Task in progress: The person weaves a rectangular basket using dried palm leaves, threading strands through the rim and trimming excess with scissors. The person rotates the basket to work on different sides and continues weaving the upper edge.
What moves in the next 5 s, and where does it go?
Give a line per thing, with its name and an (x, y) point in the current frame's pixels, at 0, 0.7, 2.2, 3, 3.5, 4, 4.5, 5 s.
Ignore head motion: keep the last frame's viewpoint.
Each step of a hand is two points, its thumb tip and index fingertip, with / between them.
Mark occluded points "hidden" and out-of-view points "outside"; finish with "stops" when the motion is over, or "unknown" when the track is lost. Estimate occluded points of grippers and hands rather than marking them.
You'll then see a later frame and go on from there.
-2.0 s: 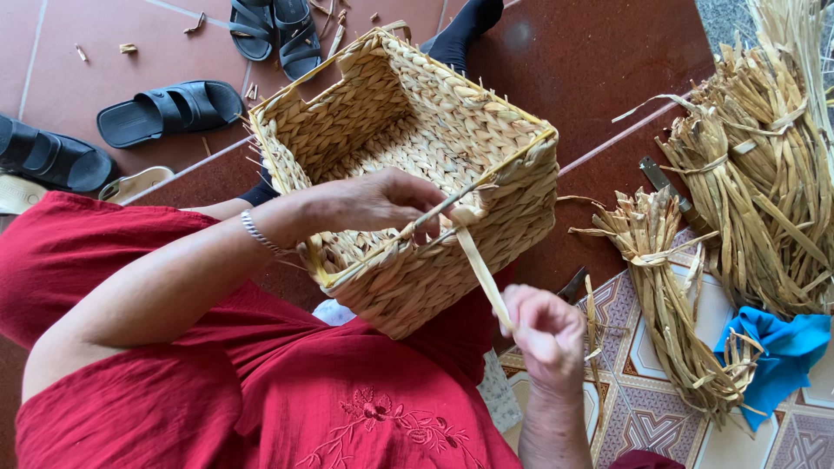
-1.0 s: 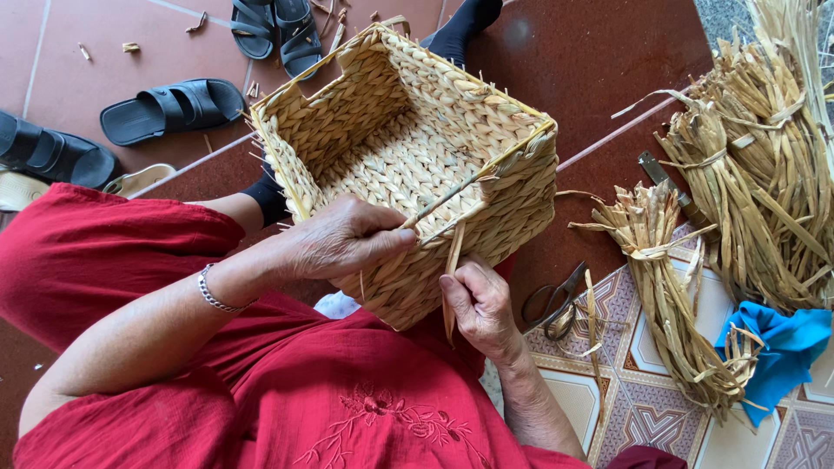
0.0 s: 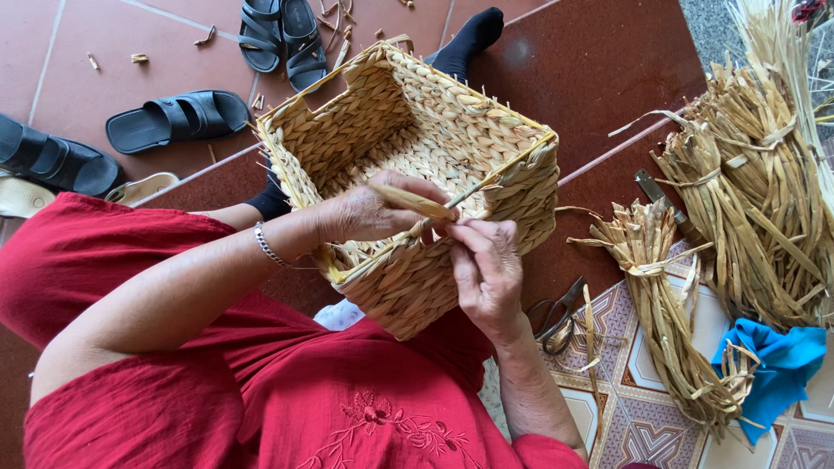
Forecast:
dried palm leaf strand: (414, 203) (440, 196) (443, 217) (448, 209) (446, 220) (454, 296) (438, 294) (453, 191)
left hand: (427, 222)/(450, 210) (416, 176)/(431, 197) (441, 236)/(452, 229) (450, 236)/(455, 232) (443, 232)/(461, 204) (410, 258)/(429, 212) (412, 236)/(418, 231) (415, 216)/(438, 203)
right hand: (455, 245)/(454, 227) (462, 257)/(458, 242) (452, 278)/(453, 243) (461, 280)/(460, 247) (452, 249)/(467, 251) (479, 355)/(487, 350) (446, 274)/(438, 264) (440, 220)/(471, 202)

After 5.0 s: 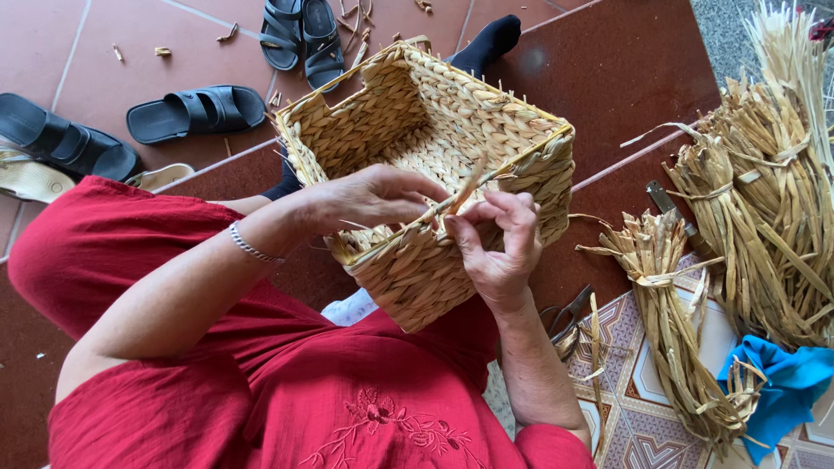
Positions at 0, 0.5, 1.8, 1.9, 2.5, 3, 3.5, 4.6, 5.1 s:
dried palm leaf strand: (465, 191) (457, 204) (443, 211) (443, 210) (445, 210) (446, 217) (447, 229) (432, 278) (450, 204)
left hand: (425, 215)/(448, 204) (439, 199)/(458, 165) (435, 213)/(446, 206) (437, 216)/(453, 204) (430, 217)/(455, 215) (446, 223)/(440, 221) (434, 235)/(430, 234) (407, 267)/(423, 213) (409, 223)/(426, 204)
right hand: (450, 219)/(482, 203) (455, 232)/(449, 212) (423, 293)/(449, 241) (425, 292)/(449, 242) (431, 277)/(458, 241) (436, 256)/(451, 243) (441, 250)/(456, 238) (437, 315)/(445, 313) (456, 252)/(461, 240)

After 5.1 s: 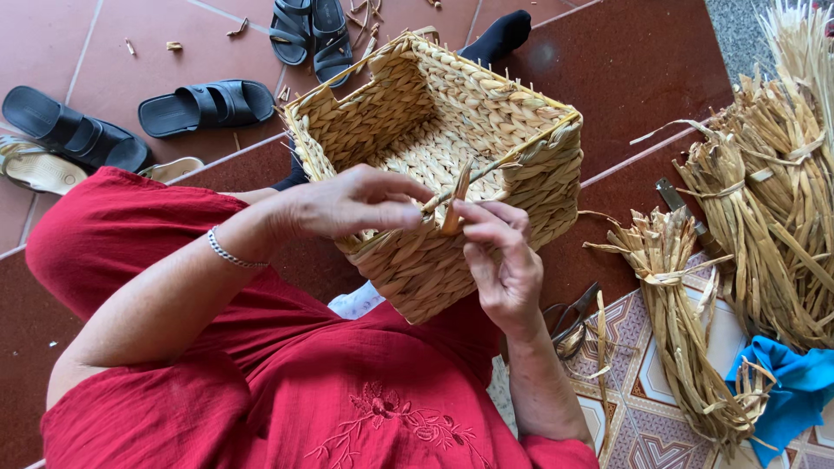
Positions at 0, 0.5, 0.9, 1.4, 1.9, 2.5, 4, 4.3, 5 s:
woven rectangular basket: (434, 173) (434, 171) (435, 170) (435, 169) (434, 167) (433, 168) (436, 164) (443, 162) (442, 148)
dried palm leaf strand: (457, 198) (451, 202) (448, 193) (437, 207) (439, 209) (443, 215) (424, 256) (418, 212) (375, 158)
left hand: (417, 217)/(433, 198) (441, 206)/(467, 189) (421, 178)/(443, 134) (425, 192)/(426, 189) (432, 203)/(446, 191) (443, 220)/(443, 219) (415, 231)/(398, 227) (400, 170)/(401, 159) (351, 179)/(357, 120)
right hand: (463, 246)/(468, 234) (448, 233)/(458, 214) (453, 244)/(457, 226) (455, 244)/(457, 230) (456, 247)/(448, 232) (453, 248)/(447, 235) (410, 281)/(423, 289) (456, 262)/(470, 254) (510, 218)/(568, 179)

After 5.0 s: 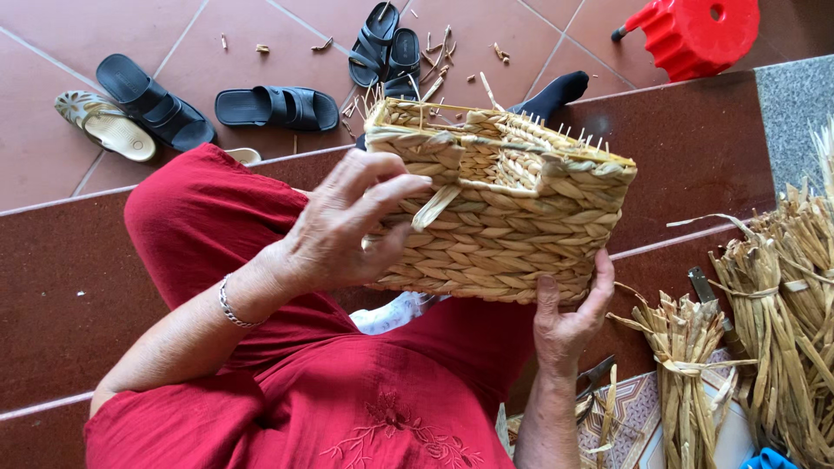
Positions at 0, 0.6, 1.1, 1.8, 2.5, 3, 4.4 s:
woven rectangular basket: (493, 206) (407, 190) (454, 204) (497, 209) (498, 200) (497, 202) (488, 203)
dried palm leaf strand: (435, 208) (308, 154) (379, 186) (452, 195) (463, 206) (457, 212) (323, 119)
dark metal scissors: (586, 384) (586, 384) (595, 386) (638, 364) (495, 233) (486, 226) (621, 227)
left hand: (407, 221)/(429, 175) (310, 177)/(320, 171) (380, 198)/(380, 194) (436, 217)/(430, 204) (450, 224)/(442, 212) (447, 225)/(438, 215) (397, 262)/(369, 203)
right hand: (540, 280)/(603, 255) (555, 406)/(558, 411) (555, 375)/(582, 373) (644, 367)/(648, 339) (505, 272)/(513, 210) (500, 264)/(505, 206) (604, 223)/(623, 201)

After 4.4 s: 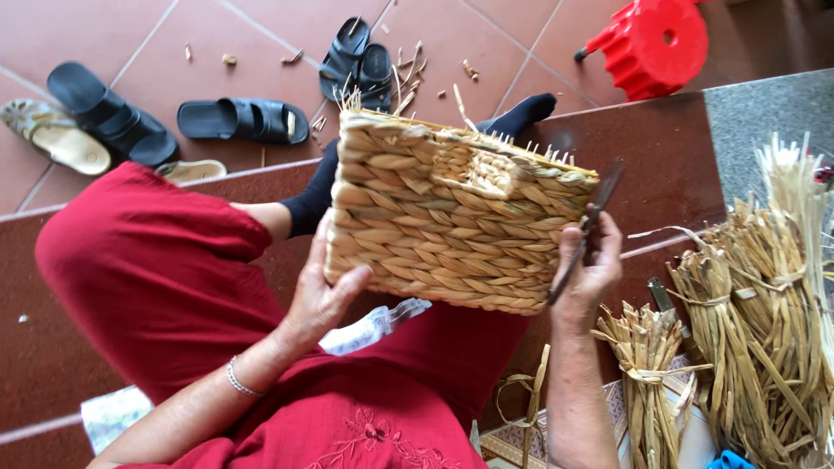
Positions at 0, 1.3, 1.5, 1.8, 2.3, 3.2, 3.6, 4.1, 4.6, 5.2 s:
woven rectangular basket: (459, 211) (406, 226) (401, 228) (399, 225) (400, 226) (390, 227) (381, 129) (415, 172) (397, 180) (398, 181)
dark metal scissors: (585, 234) (534, 286) (491, 265) (492, 263) (583, 241) (441, 295) (481, 271) (485, 327) (453, 331) (456, 332)
left hand: (366, 270)/(339, 209) (326, 248)/(314, 203) (335, 257)/(322, 207) (336, 256)/(323, 206) (336, 255)/(323, 204) (283, 245)/(324, 226) (335, 210)/(321, 144) (376, 242)/(346, 168) (356, 230)/(329, 168) (358, 230)/(330, 166)
right hand: (571, 233)/(588, 212) (507, 306)/(524, 240) (457, 278)/(471, 216) (461, 276)/(469, 217) (541, 243)/(534, 205) (454, 290)/(432, 269) (457, 249)/(476, 236) (486, 313)/(473, 291) (444, 330)/(446, 307) (454, 329)/(444, 313)

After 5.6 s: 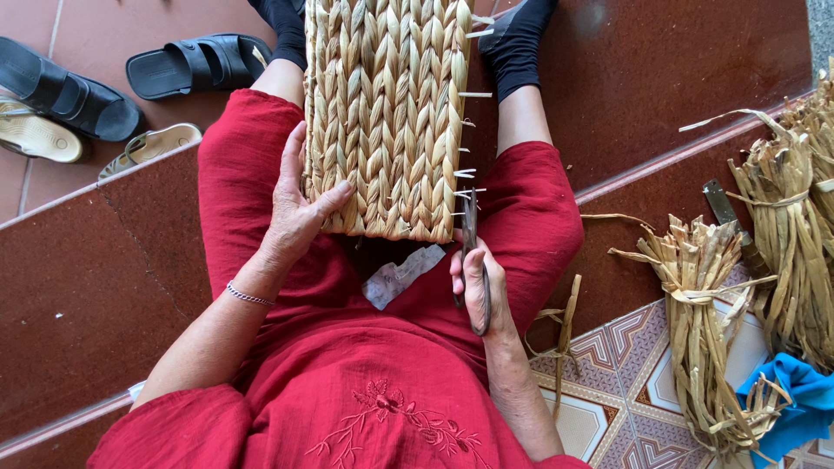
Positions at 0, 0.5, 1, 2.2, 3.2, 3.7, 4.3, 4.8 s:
woven rectangular basket: (386, 115) (388, 115) (389, 113) (390, 113) (394, 109) (394, 107) (394, 107) (396, 98)
dark metal scissors: (472, 258) (471, 255) (479, 247) (486, 226) (483, 196) (488, 176) (487, 169) (495, 134)
left hand: (355, 179)/(307, 104) (355, 183)/(307, 111) (356, 184)/(308, 113) (356, 186)/(308, 115) (357, 195)/(309, 127) (358, 197)/(311, 130) stops
right hand: (479, 252)/(453, 233) (465, 251)/(456, 232) (485, 252)/(464, 225) (482, 220)/(471, 199) (489, 183)/(464, 194) (486, 161)/(467, 161) (488, 150)/(467, 164) (493, 110)/(476, 123)

